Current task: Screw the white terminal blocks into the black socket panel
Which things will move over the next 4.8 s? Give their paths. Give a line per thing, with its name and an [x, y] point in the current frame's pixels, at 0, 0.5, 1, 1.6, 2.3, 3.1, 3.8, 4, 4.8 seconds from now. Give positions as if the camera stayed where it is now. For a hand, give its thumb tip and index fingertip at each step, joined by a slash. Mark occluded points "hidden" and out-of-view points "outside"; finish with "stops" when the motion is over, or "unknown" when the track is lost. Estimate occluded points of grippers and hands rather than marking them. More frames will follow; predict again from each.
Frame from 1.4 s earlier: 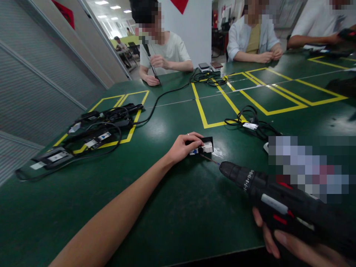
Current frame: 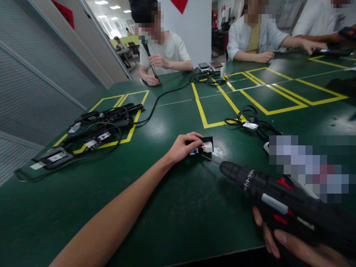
right hand: [275, 230]/[261, 199] [276, 229]/[260, 221] [272, 228]/[260, 227] [274, 230]/[262, 218] [270, 228]/[260, 218] [272, 229]/[259, 225] [274, 229]/[259, 223] [274, 233]/[260, 221] [273, 227]/[260, 227]

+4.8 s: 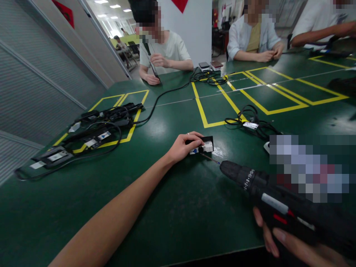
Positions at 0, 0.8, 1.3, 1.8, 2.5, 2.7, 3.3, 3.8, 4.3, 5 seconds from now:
right hand: [273, 226]/[260, 227] [271, 228]/[259, 230] [272, 229]/[258, 224] [271, 226]/[258, 226] [273, 229]/[259, 232] [274, 231]/[259, 227] [272, 228]/[259, 218] [274, 229]/[260, 221] stops

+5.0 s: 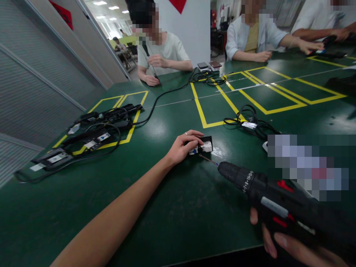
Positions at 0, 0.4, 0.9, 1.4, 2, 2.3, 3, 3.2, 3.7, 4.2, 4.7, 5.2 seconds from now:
black cordless drill: [289, 214] [295, 215] [277, 190] [237, 170] [230, 163] stops
black socket panel with white terminal blocks: [200, 145] [201, 147] [203, 149] [198, 143] [197, 143] [196, 143] [198, 140] [195, 141] stops
small black plastic clip: hidden hidden hidden hidden hidden hidden hidden hidden [177, 131] [161, 160] [137, 159] [132, 162]
left hand: [198, 142]/[204, 145] [202, 161]/[202, 143] [203, 159]/[206, 149] [199, 152]/[202, 142] [199, 150]/[199, 142] [199, 149]/[199, 142] [198, 152]/[204, 141] [192, 143]/[196, 131] [179, 132]/[184, 125] [165, 153]/[171, 149] [144, 163]/[148, 151] [136, 162]/[133, 161]
right hand: [274, 228]/[261, 219] [285, 225]/[270, 231] [267, 188]/[252, 188] [233, 175]/[226, 172] [225, 177]/[229, 173] [230, 174]/[239, 162] [203, 143]/[203, 138] stops

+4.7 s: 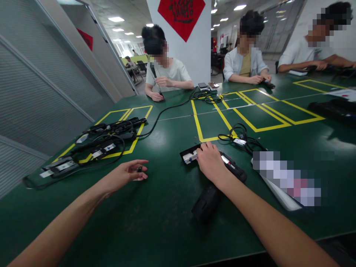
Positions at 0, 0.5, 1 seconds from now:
small black plastic clip: [140, 169] [134, 172] [134, 179]
left hand: [145, 173]/[149, 162] [138, 172]/[135, 171] [134, 180]/[134, 179]

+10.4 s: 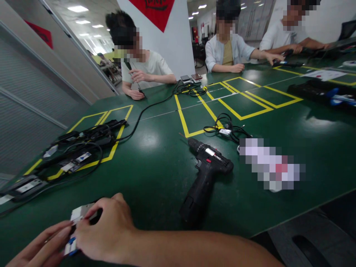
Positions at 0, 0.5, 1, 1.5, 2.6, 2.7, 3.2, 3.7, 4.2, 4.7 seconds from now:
black cordless drill: [209, 168] [209, 168] [209, 168] [209, 168] [209, 168] [209, 168] [207, 169] [219, 171] [242, 186] [245, 196]
black socket panel with white terminal blocks: [85, 225] [88, 221] [120, 179] [174, 154] [171, 157] [171, 157] [169, 158] [169, 158] [169, 158] [172, 159]
right hand: [83, 225]/[86, 220] [89, 224]/[91, 219] [119, 189]/[122, 185] [175, 161]/[181, 158] [181, 164]/[180, 154] [183, 166]/[181, 155] [217, 191]/[211, 191] [217, 186]/[211, 180] [236, 188]/[222, 186] [236, 207]/[219, 208]

